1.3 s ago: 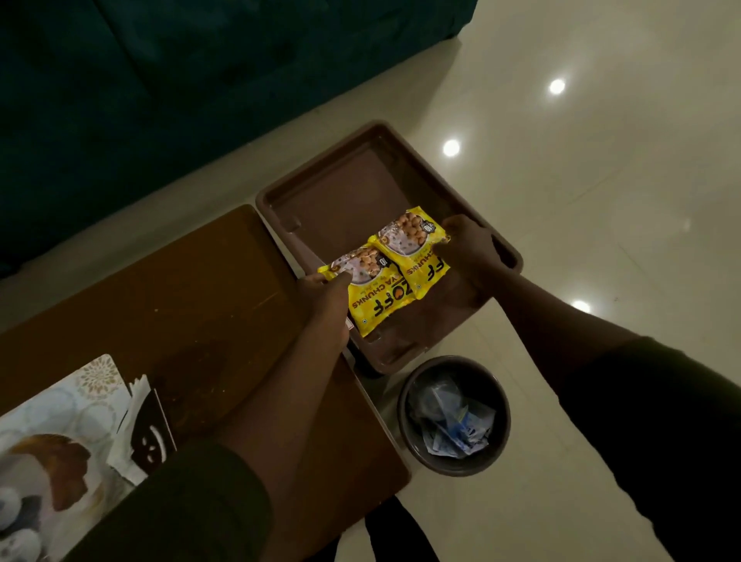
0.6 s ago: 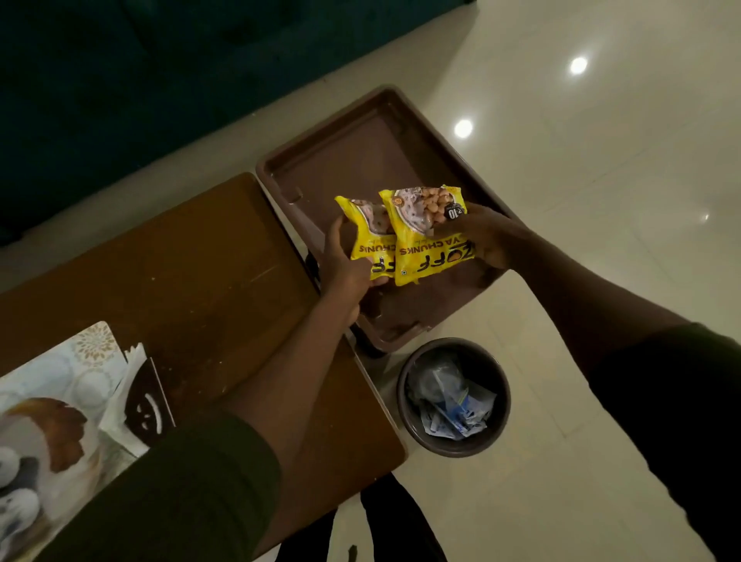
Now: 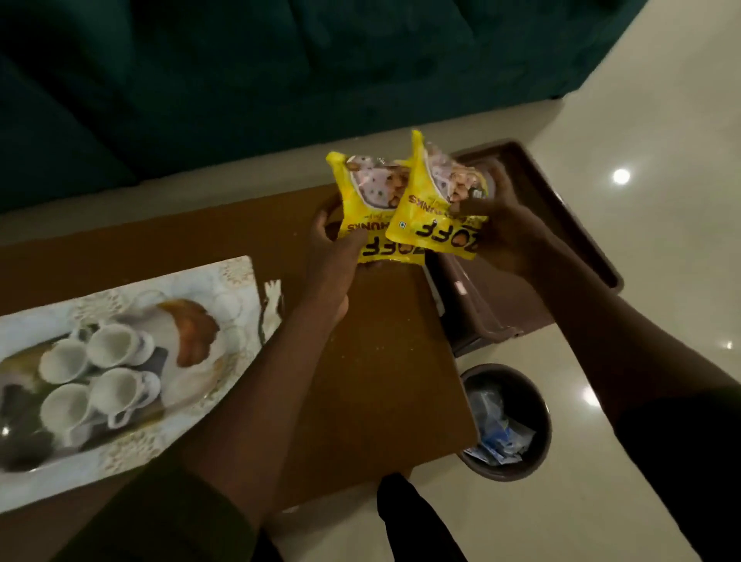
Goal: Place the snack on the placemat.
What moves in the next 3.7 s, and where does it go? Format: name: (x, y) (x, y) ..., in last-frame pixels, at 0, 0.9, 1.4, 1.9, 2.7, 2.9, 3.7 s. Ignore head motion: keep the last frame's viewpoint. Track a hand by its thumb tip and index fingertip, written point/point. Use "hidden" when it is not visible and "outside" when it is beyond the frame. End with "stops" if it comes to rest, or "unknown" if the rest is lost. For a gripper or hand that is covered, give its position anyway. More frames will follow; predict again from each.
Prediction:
yellow Zoff soya chunks packet: (374, 206) (67, 246) outside outside (2, 413) (17, 405) (10, 406)
yellow Zoff soya chunks packet: (440, 202) outside outside outside (185, 331) (185, 343) (167, 349)
left hand: (367, 233)/(345, 200) outside outside outside outside outside outside
right hand: (450, 217)/(464, 171) outside outside outside (183, 332)/(210, 301) (180, 341)/(207, 321) (177, 327)/(205, 308)

